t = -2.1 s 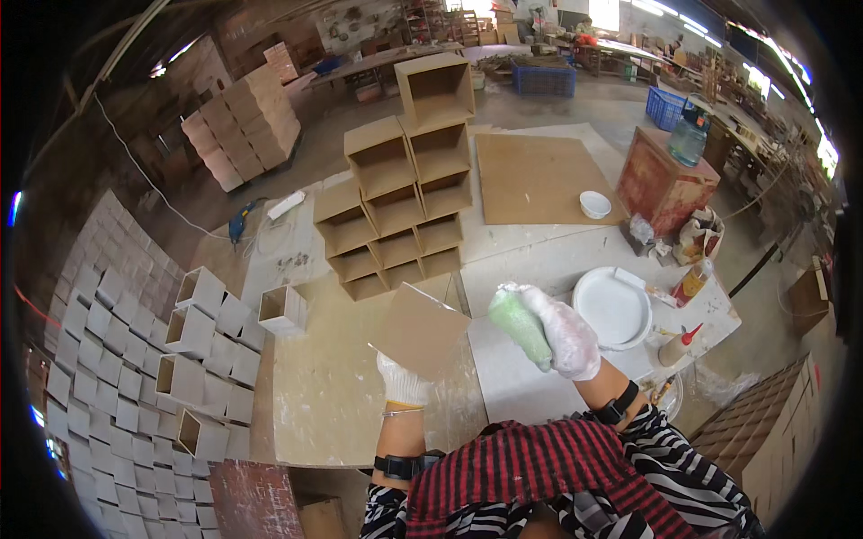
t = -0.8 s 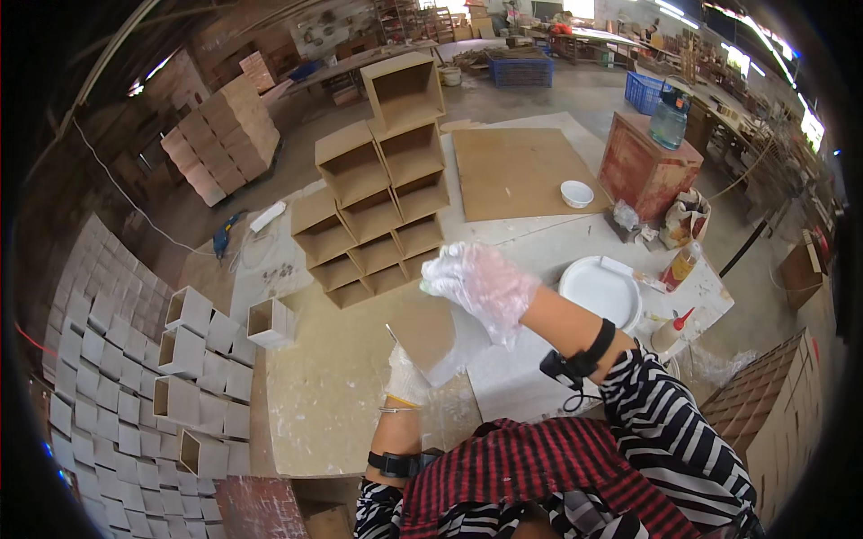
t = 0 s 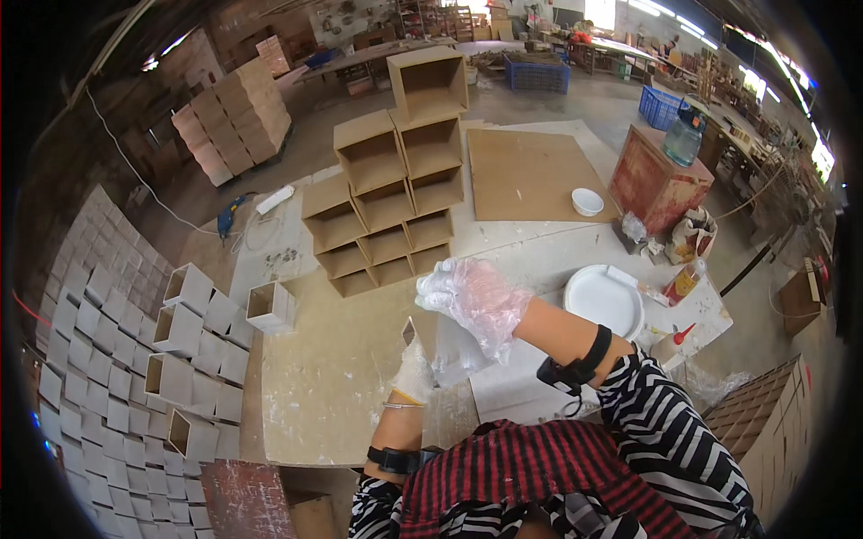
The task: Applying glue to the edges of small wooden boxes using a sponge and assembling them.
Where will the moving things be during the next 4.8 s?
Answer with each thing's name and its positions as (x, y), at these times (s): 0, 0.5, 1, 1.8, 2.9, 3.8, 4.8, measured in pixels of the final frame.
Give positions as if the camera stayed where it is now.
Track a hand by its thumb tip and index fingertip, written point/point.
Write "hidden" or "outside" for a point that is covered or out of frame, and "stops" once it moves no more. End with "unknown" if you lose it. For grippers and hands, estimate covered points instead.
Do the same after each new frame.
green sponge: (431, 292) (419, 340) (424, 324) (459, 262) (447, 395) (448, 298) (497, 301)
left hand: (420, 324)/(440, 320) (425, 330)/(441, 319) (432, 325)/(452, 319) (425, 330)/(445, 325) (403, 313)/(433, 309) (402, 320)/(441, 315) (407, 339)/(422, 325)
right hand: (458, 337)/(427, 312) (437, 365)/(421, 347) (448, 353)/(418, 334) (472, 294)/(448, 284) (461, 398)/(444, 394) (460, 339)/(438, 326) (493, 299)/(485, 267)

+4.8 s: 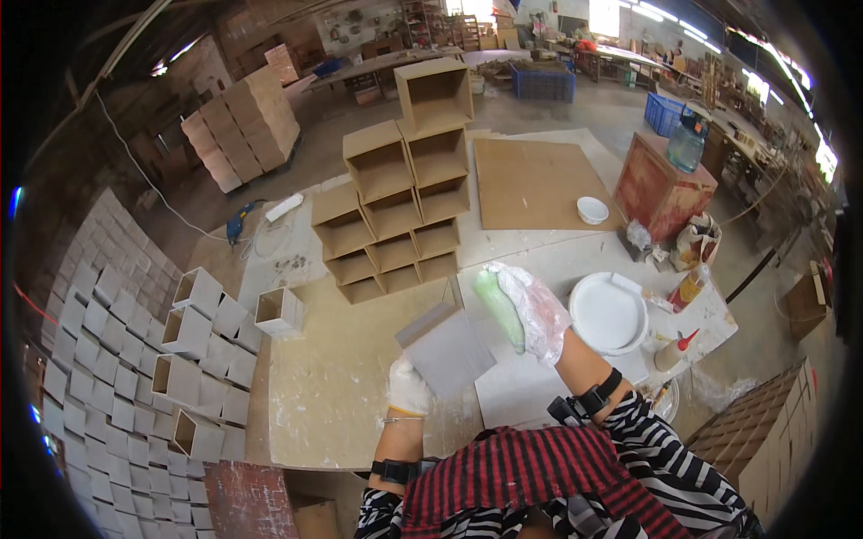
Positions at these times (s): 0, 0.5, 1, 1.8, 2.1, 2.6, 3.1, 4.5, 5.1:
white-coated small wooden box: (446, 349) (430, 334) (427, 327) (446, 339) (454, 343) (456, 345) (464, 355) (435, 345) (427, 341)
green sponge: (500, 307) (485, 324) (468, 317) (463, 309) (467, 311) (450, 344) (462, 296) (464, 373) (490, 343)
left hand: (413, 344)/(428, 331) (425, 331)/(433, 313) (423, 320)/(428, 300) (436, 322)/(446, 309) (439, 323)/(453, 312) (432, 324)/(451, 322) (434, 333)/(455, 331) (406, 326)/(432, 318) (416, 346)/(416, 331)
right hand: (497, 305)/(489, 274) (488, 329)/(473, 309) (472, 350)/(454, 328) (478, 337)/(458, 318) (493, 335)/(460, 325) (471, 360)/(437, 345) (481, 317)/(454, 303) (483, 403)/(459, 386) (488, 357)/(471, 345)

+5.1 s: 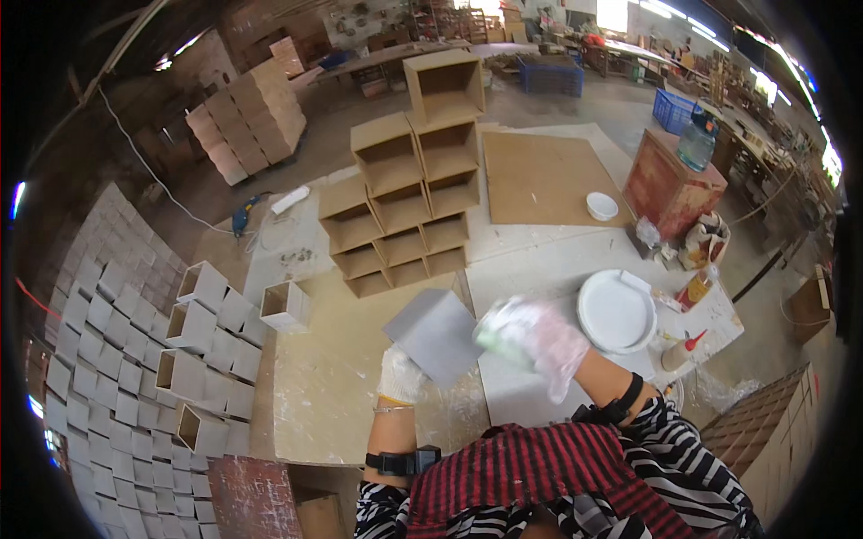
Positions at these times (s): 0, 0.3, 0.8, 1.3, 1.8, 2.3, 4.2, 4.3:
white-coated small wooden box: (436, 336) (433, 336) (455, 343) (448, 335) (475, 364) (470, 357) (423, 370) (422, 371)
green sponge: (502, 340) (534, 331) (468, 313) (465, 385) (462, 271) (494, 279) (458, 329) (458, 332)
left hand: (425, 340)/(424, 325) (410, 339)/(419, 322) (418, 328)/(437, 316) (418, 322)/(441, 311) (463, 363)/(465, 341) (454, 362)/(454, 338) (400, 373)/(407, 352) (388, 369)/(403, 352)
right hand: (499, 354)/(482, 341) (534, 327)/(523, 303) (488, 325)/(467, 316) (485, 405)/(463, 403) (480, 293)/(451, 279) (495, 275)/(480, 253) (447, 332)/(438, 308) (447, 335)/(437, 312)

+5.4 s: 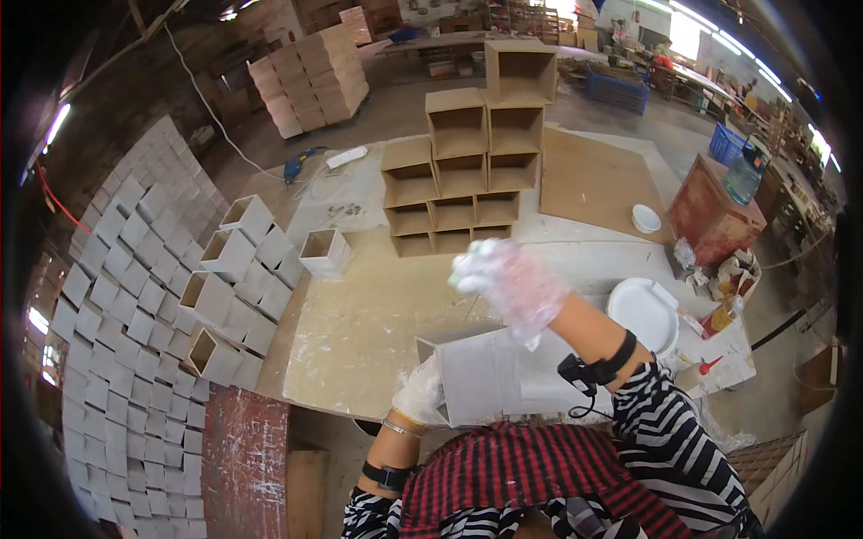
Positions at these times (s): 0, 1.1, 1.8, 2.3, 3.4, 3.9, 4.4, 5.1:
white-coated small wooden box: (469, 376) (263, 371) (197, 350) (186, 346) stops
green sponge: (467, 274) (491, 329) (431, 341) (426, 341) (552, 373) (646, 331) (640, 352) (670, 341)
small brown wooden box: (409, 175) (409, 175) (409, 175) (409, 175) (404, 166) (405, 215) (527, 334) (542, 332)
left hand: (459, 379)/(459, 348) (222, 371)/(241, 351) (178, 322)/(192, 328) (169, 310)/(170, 316) (401, 173)/(411, 168) (379, 220)/(383, 215) (509, 352)/(513, 342) (526, 329)/(531, 330)
right hand: (479, 297)/(460, 285) (485, 320)/(479, 304) (428, 327)/(426, 316) (426, 336)/(422, 316) (553, 368)/(559, 344) (641, 334)/(642, 332) (636, 346)/(635, 343) (682, 332)/(673, 327)

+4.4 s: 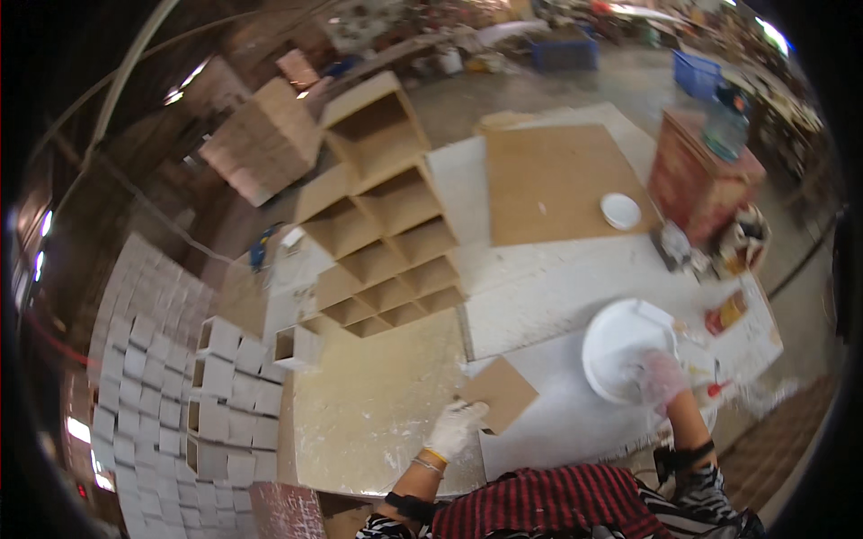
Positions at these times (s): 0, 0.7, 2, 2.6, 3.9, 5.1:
green sponge: (639, 375) (673, 357) (542, 388) (459, 390) (460, 387) (486, 380)
small brown wooden box: (498, 395) (512, 389) (479, 391) stops
left hand: (481, 418)/(484, 406) (497, 387)/(507, 381) (461, 412)/(463, 410) (460, 402)/(464, 393) stops
right hand: (633, 371)/(634, 364) (686, 346)/(674, 339) (531, 381)/(538, 375) (456, 403)/(455, 396) (461, 392)/(462, 383) (501, 392)/(493, 377)

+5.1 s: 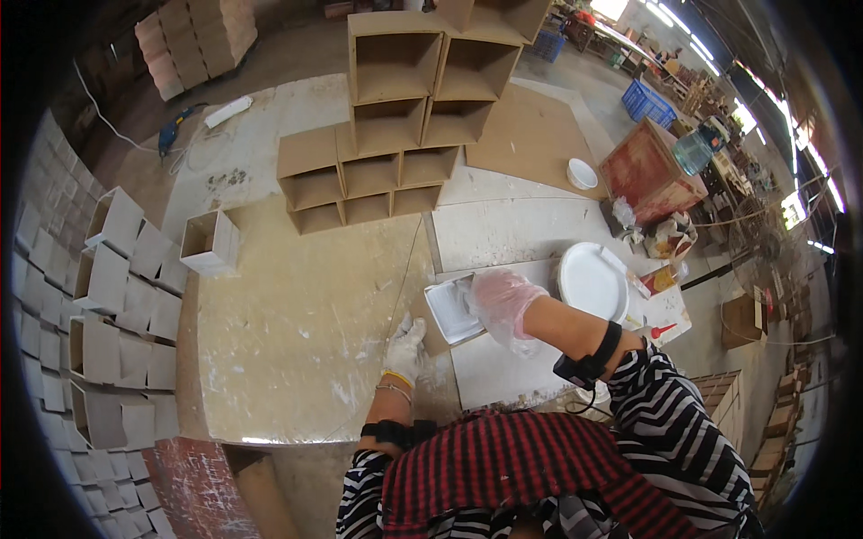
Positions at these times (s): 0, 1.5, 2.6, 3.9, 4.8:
green sponge: (468, 295) (501, 319) (451, 299) (543, 296) (540, 321)
small brown wooden box: (448, 315) (454, 313) (444, 312) (473, 307) (493, 309)
left hand: (420, 318)/(417, 308) (422, 317)/(420, 310) (421, 315)/(420, 306) (487, 320)/(483, 299) (489, 351)/(490, 297)
right hand: (488, 308)/(473, 294) (509, 327)/(498, 320) (461, 327)/(458, 322) (543, 283)/(536, 263) (537, 318)/(532, 309)

